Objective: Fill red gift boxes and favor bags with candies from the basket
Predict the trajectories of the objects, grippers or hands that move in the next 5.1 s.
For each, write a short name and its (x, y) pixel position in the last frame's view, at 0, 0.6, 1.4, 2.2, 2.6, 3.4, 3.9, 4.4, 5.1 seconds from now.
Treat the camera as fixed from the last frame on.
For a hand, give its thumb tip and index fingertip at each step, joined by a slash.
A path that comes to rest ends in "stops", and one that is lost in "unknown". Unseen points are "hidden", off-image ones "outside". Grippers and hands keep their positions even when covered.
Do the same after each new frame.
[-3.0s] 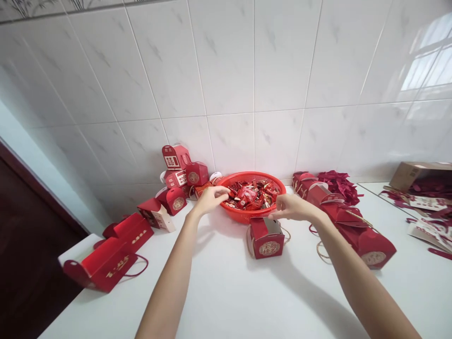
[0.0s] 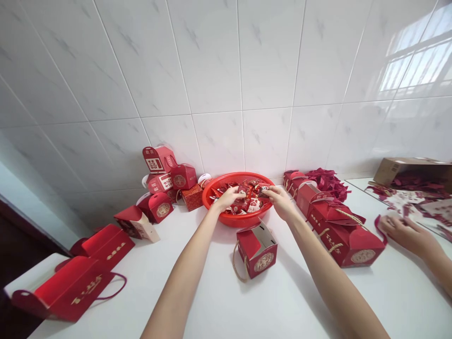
small red gift box with gold emblem and rope handles: (257, 251) (257, 251) (257, 251) (257, 251) (257, 251) (259, 251) (254, 251) (251, 251) (248, 250)
handful of red wrapped candies: (263, 191) (252, 191) (252, 191) (260, 190) (259, 191) (261, 194) (258, 209) (256, 221) (247, 243)
left hand: (250, 195)/(246, 194) (249, 195)/(246, 193) (246, 188)/(246, 192) (239, 214)/(243, 211) (241, 205)/(241, 208) (262, 225)/(269, 230) unknown
right hand: (261, 190)/(263, 192) (251, 189)/(256, 189) (249, 187)/(252, 187) (258, 182)/(261, 183) (256, 181)/(259, 182) (266, 189)/(255, 187) (255, 206)/(257, 211) (250, 217)/(259, 219) (247, 216)/(247, 220)

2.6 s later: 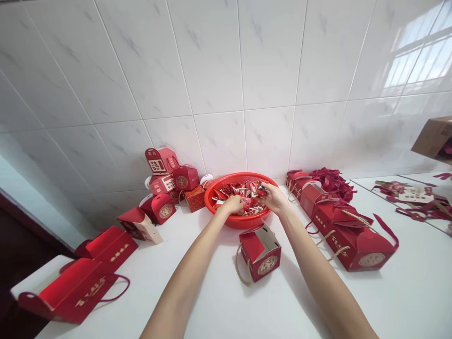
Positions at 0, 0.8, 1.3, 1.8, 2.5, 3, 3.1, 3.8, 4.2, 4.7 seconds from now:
handful of red wrapped candies: (262, 192) (264, 196) (261, 212) (259, 223) (250, 246) (250, 246) (250, 246) hidden hidden hidden
left hand: (243, 206)/(243, 209) (265, 227)/(272, 232) unknown
right hand: (258, 181)/(261, 183) (269, 191)/(257, 189) (258, 208)/(260, 213) (253, 219)/(262, 221) (249, 217)/(249, 222) (265, 255)/(257, 237) (264, 261)/(257, 241) (259, 250)/(260, 232) (256, 253)/(262, 238) (261, 241)/(258, 227)

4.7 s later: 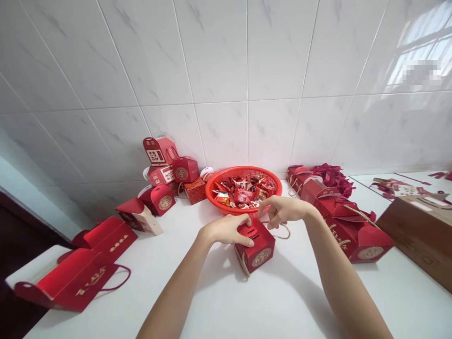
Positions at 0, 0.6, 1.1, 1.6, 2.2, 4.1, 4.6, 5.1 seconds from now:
small red gift box with gold emblem and rope handles: (256, 246) (263, 241) (264, 245) (269, 228) (275, 231) hidden (401, 282) (401, 282)
cream and red favor bag with cartoon couple: (139, 217) (139, 217) (139, 217) (139, 217) (139, 217) (139, 217) (143, 219) (177, 231)
left hand: (253, 246)/(248, 230) (258, 241)/(257, 226) (242, 240)/(253, 220) (251, 206)/(254, 191) (260, 210)/(260, 190) (231, 200)/(231, 193) (169, 200)/(165, 206) unknown
right hand: (265, 233)/(261, 219) (259, 213)/(260, 213) (261, 216)/(260, 211) (251, 210)/(268, 213) (267, 194)/(273, 202) unknown

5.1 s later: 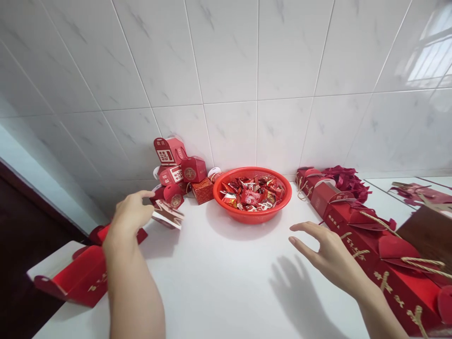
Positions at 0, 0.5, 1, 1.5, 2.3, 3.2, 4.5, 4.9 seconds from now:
cream and red favor bag with cartoon couple: (187, 233) (237, 255) (251, 235) (251, 243) (254, 248) stops
right hand: (291, 237)/(288, 232) (263, 240)/(257, 209) (254, 218)/(257, 220) (255, 211)/(272, 224) (261, 183)/(261, 187) (267, 185)/(265, 185) (265, 185)/(264, 182) (263, 186)/(262, 187)

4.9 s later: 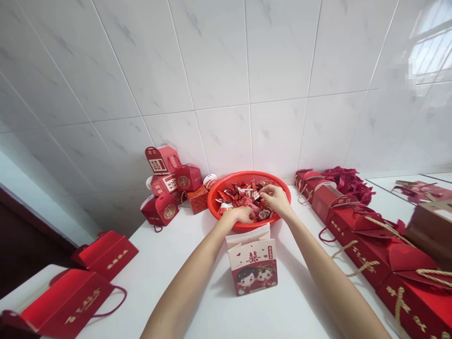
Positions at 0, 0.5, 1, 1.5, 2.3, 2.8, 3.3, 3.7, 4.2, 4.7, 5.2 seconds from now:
handful of red and white wrapped candies: (257, 195) (257, 195) (258, 195) (257, 194) (257, 195) (253, 199) (265, 184) (268, 182) (270, 182) (270, 184) (267, 184)
left hand: (251, 228)/(251, 227) (249, 228)/(249, 227) (252, 223)/(257, 220) (256, 198)/(260, 196) (250, 194)/(254, 188) (245, 187)/(249, 178) (269, 215)/(275, 209) (264, 217)/(266, 198) (255, 199)/(262, 201) (258, 218)/(264, 209) (254, 186)/(261, 181)
right hand: (260, 193)/(259, 194) (260, 194)/(258, 195) (261, 194)/(259, 195) (257, 189)/(256, 193) (257, 196)/(259, 195) (250, 201)/(255, 202) (265, 182)/(270, 183) (271, 183)/(272, 178) (271, 185)/(274, 182) (271, 185)/(272, 181) (269, 182)/(269, 182)

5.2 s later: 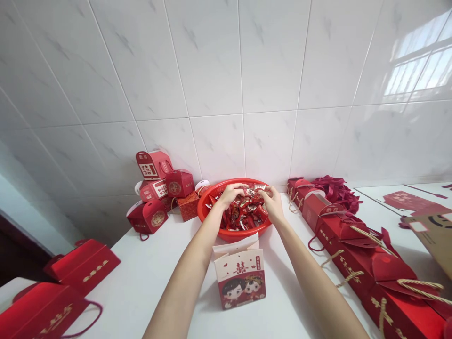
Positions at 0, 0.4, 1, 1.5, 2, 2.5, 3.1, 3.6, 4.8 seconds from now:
left hand: (245, 194)/(252, 189) (248, 192)/(251, 183) (252, 189)/(251, 188) (251, 190)/(246, 192) (251, 190)/(248, 191) (246, 190)/(245, 194) (253, 208)/(251, 204) (247, 219)/(246, 207) (239, 194)/(246, 194)

